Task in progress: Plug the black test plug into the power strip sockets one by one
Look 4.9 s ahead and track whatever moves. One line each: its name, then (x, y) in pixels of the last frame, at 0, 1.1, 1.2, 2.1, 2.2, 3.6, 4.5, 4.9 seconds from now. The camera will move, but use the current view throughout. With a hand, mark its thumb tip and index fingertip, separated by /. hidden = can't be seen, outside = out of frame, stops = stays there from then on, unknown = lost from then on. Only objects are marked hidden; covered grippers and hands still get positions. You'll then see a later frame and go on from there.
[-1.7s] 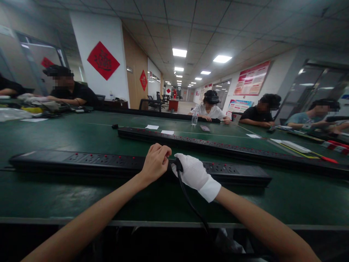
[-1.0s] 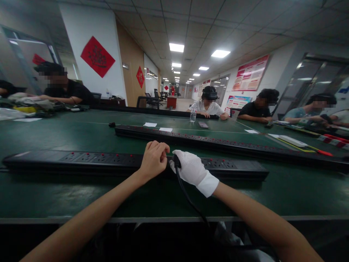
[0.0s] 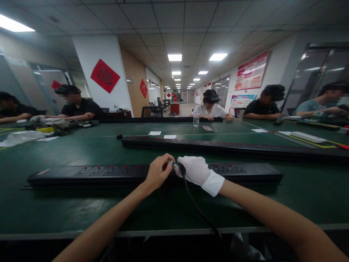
black test plug with cable: (182, 169) (196, 170) (196, 169) (196, 170) (196, 169) (181, 163) (181, 170) (180, 170)
long black power strip: (156, 175) (166, 175) (166, 175) stops
left hand: (171, 164)/(174, 166) (160, 151)/(154, 154) (160, 151)/(153, 154) (159, 150)/(151, 156) (160, 150)/(152, 156) (163, 151)/(160, 152) (160, 150)/(154, 154) (160, 150)/(153, 155)
right hand: (177, 167)/(182, 166) (190, 166)/(193, 167) (190, 166)/(193, 167) (189, 165)/(194, 167) (189, 165)/(194, 168) (173, 158)/(182, 163) (175, 167)/(177, 163) (175, 168)/(176, 163)

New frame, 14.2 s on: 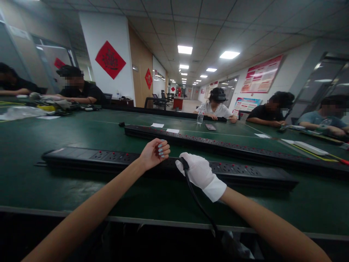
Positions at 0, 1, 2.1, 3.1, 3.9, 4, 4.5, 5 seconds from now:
black test plug with cable: (185, 164) (184, 165) (184, 165) (184, 164) (186, 164) (184, 164) (185, 164) (195, 166)
long black power strip: (169, 166) (169, 166) (169, 166) (169, 166) (169, 166) (169, 166) (169, 166) (181, 168)
right hand: (179, 161)/(182, 160) (179, 162)/(182, 160) (180, 162)/(182, 161) (180, 161)/(182, 160) (180, 162)/(182, 160) (180, 162)/(182, 160) (180, 161)/(182, 161) (190, 162)/(192, 162)

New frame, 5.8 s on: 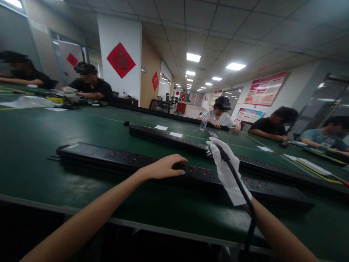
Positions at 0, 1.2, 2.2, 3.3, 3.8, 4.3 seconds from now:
black test plug with cable: (221, 151) (185, 169) stops
left hand: (182, 173)/(189, 162) (182, 181)/(181, 163) (176, 165)/(182, 164) (177, 161)/(179, 161) (175, 162)/(177, 162) (173, 161)/(174, 164)
right hand: (213, 150)/(212, 139) (184, 173)/(184, 159) stops

